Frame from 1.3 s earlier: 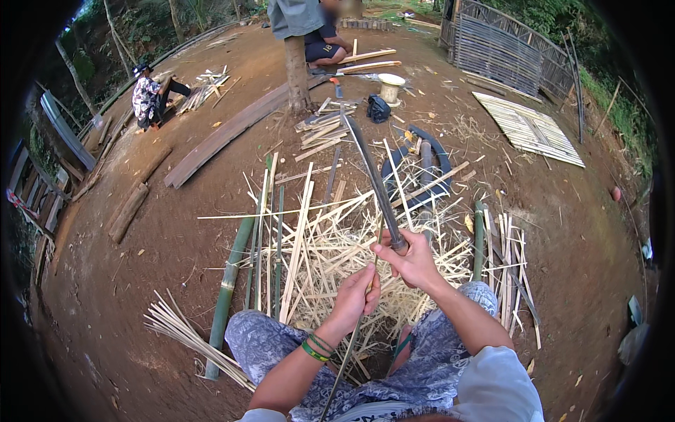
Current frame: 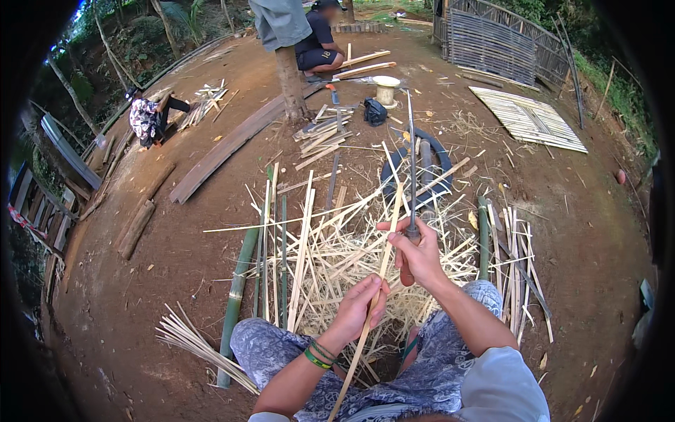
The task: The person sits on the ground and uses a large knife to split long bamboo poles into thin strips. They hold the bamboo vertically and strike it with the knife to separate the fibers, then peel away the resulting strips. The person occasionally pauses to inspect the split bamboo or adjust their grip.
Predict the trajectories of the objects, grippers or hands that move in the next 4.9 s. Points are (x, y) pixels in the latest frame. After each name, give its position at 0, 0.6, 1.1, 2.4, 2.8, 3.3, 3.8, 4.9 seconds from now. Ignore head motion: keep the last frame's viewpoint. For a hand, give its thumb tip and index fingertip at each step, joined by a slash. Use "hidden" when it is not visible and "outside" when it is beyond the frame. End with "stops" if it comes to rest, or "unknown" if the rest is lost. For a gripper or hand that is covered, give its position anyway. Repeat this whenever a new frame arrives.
large knife with wooden handle: (412, 190) (384, 185) (389, 186) (406, 181) (343, 259) (354, 236) (411, 159) (521, 181)
long thin bamboo strip: (376, 295) (365, 299) (366, 290) (365, 269) (361, 270) (363, 269) (383, 268) (420, 292)
left hand: (373, 278)/(386, 291) (362, 277)/(373, 292) (364, 278)/(376, 289) (357, 283)/(372, 275) (352, 278)/(363, 261) (358, 285)/(362, 262) (369, 296)/(378, 276) (395, 320)/(413, 309)
right hand: (390, 234)/(396, 231) (378, 250)/(383, 245) (377, 246)/(384, 241) (411, 225)/(417, 205) (371, 285)/(378, 252) (374, 266)/(386, 251) (407, 212)/(412, 205) (494, 180)/(494, 182)

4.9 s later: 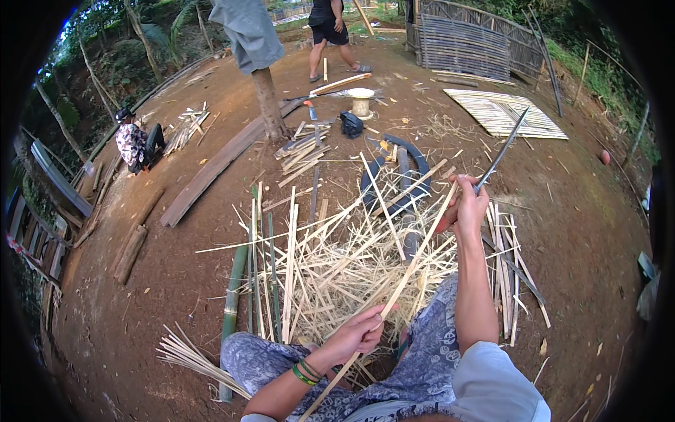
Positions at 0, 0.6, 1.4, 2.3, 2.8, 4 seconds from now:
large knife with wooden handle: (488, 173) (510, 149) (397, 190) (342, 203) (343, 215) (306, 309)
long thin bamboo strip: (399, 289) (356, 286) (120, 150) (283, 314) (276, 334) (284, 343)
left hand: (377, 318)/(394, 307) (348, 297)/(364, 288) (128, 159)/(134, 140) (294, 310)/(291, 293) (269, 363)/(262, 346) (295, 347)/(292, 340)
right hand: (461, 175)/(461, 178) (482, 174)/(485, 177) (375, 221)/(376, 212) (318, 205)/(321, 202) (321, 224)/(322, 228) (331, 337)/(319, 346)

